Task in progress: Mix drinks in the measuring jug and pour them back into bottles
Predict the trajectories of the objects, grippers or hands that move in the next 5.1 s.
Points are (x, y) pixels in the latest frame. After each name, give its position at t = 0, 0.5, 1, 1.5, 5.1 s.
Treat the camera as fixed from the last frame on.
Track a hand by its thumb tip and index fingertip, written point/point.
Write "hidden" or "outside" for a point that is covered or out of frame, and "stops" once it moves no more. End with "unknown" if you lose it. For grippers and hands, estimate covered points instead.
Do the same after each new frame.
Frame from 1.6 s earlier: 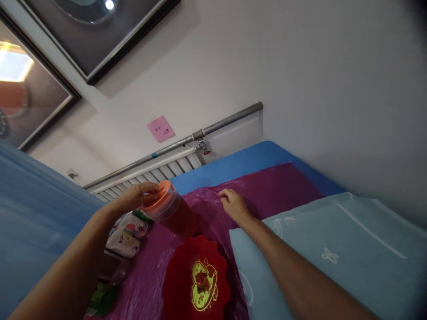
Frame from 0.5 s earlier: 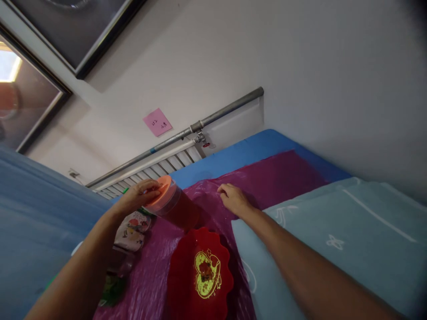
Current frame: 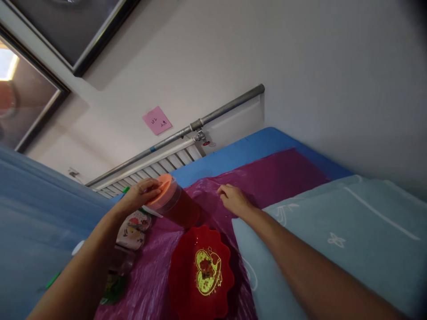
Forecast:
measuring jug with orange lid: (174, 203) (174, 203) (168, 201) (168, 195) (111, 268)
left hand: (162, 190)/(162, 189) (145, 213)/(146, 212) (148, 208)/(155, 193) (143, 197)/(152, 185) (176, 214)/(175, 204)
right hand: (223, 194)/(217, 195) (198, 210)/(196, 198) (190, 207)/(191, 187) (171, 209)/(174, 184) (274, 202)/(277, 193)

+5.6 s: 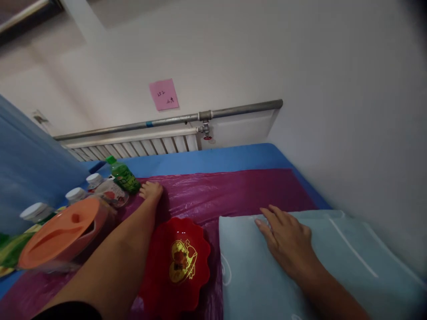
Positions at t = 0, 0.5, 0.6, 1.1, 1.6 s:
left hand: (179, 180)/(176, 176) (170, 177)/(163, 174) (174, 174)/(167, 172) (148, 248)/(155, 236) (93, 300)/(103, 295)
right hand: (260, 218)/(258, 209) (259, 215)/(261, 207) (260, 213)/(262, 206) (269, 211)/(266, 203) (196, 259)/(193, 244)

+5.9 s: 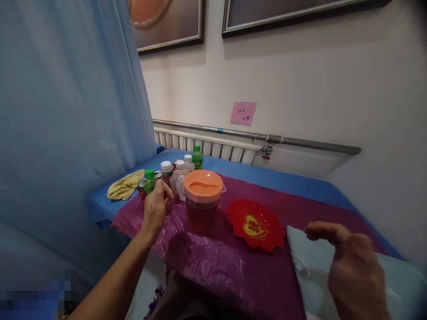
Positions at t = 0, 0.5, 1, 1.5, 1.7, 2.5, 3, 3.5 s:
green plastic bottle: (150, 186) (150, 186) (150, 186) (154, 194) (170, 227) (239, 263) (273, 270) (278, 263)
green bottle cap: (149, 173) (149, 173) (149, 173) (144, 172) (159, 194) (217, 221) (213, 245) (213, 245)
right hand: (343, 231)/(307, 231) (388, 228)/(324, 231) (340, 221)/(308, 231) (296, 235)/(281, 238) (232, 254)/(231, 235) (240, 281)/(239, 239) (263, 272)/(272, 242) (269, 262)/(281, 235)

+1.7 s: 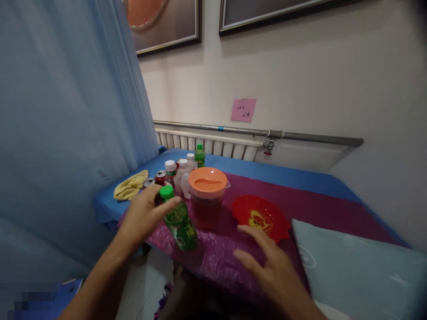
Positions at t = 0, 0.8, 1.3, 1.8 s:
green plastic bottle: (179, 221) (247, 255) (280, 260) (284, 253)
green bottle cap: (166, 191) (223, 215) (220, 240) (220, 240)
left hand: (180, 196)/(168, 201) (228, 218)/(225, 215) (212, 231)/(211, 231) (196, 190)/(201, 189)
right hand: (239, 246)/(237, 229) (248, 272)/(245, 233) (270, 263)/(277, 234) (275, 252)/(286, 227)

